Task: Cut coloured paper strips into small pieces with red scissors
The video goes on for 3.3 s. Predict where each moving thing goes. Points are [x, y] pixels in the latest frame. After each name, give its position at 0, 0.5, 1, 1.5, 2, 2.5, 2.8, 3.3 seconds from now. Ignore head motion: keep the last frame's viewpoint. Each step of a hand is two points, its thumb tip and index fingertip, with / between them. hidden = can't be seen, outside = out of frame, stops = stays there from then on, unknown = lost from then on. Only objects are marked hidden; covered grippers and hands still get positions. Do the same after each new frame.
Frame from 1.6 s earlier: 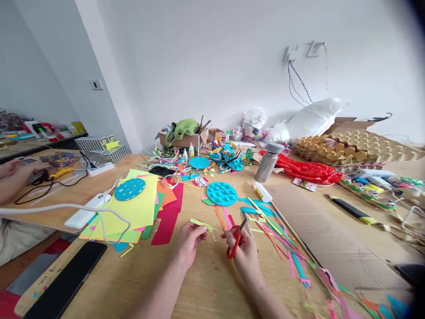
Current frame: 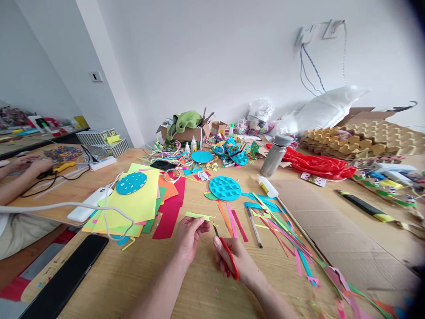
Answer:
left hand: [206, 218]/[204, 220] [208, 220]/[206, 222] [210, 222]/[209, 224] [212, 223]/[210, 226] [214, 226]/[213, 228] [215, 227]/[214, 229] stops
right hand: [212, 239]/[219, 264] [212, 241]/[218, 264] [211, 243]/[219, 264] [207, 246]/[219, 260] [211, 242]/[218, 260] stops

